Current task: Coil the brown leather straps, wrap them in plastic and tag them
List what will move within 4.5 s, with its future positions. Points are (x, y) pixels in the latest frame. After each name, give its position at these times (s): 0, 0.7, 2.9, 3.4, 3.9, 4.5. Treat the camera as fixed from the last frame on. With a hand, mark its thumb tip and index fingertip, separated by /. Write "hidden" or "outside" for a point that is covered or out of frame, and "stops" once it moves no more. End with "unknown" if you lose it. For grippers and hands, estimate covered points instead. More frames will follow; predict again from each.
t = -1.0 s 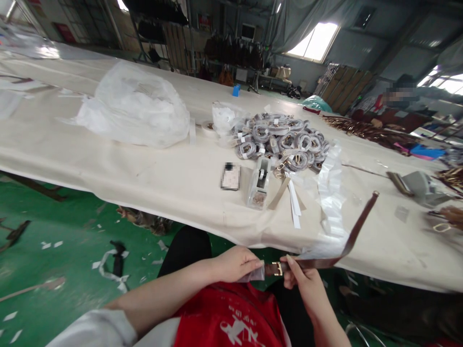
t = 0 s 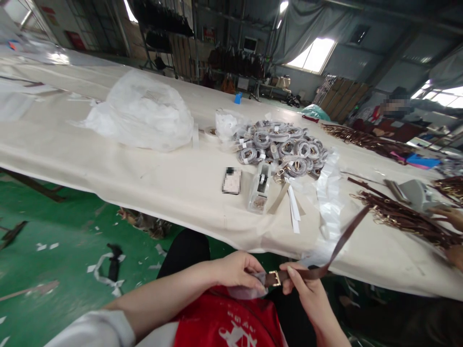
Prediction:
brown leather strap with plastic sleeve: (289, 276) (283, 279) (298, 246) (303, 246) (310, 246) (361, 203)
right hand: (288, 267)/(281, 267) (269, 277)/(262, 278) (317, 239)/(309, 232) unknown

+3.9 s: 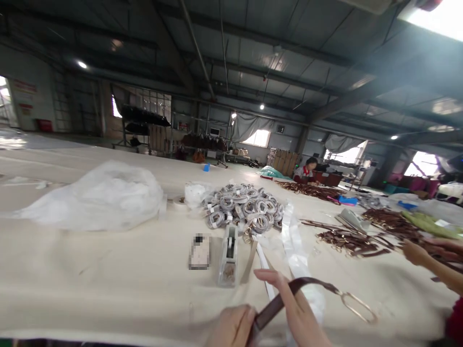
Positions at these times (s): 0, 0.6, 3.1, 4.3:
brown leather strap with plastic sleeve: (271, 308) (279, 253) (245, 331) (242, 344)
left hand: (259, 307)/(251, 342) (278, 234)/(281, 262) (233, 341)/(247, 313) outside/(226, 339)
right hand: (279, 276)/(261, 278) (280, 239)/(263, 230) outside outside

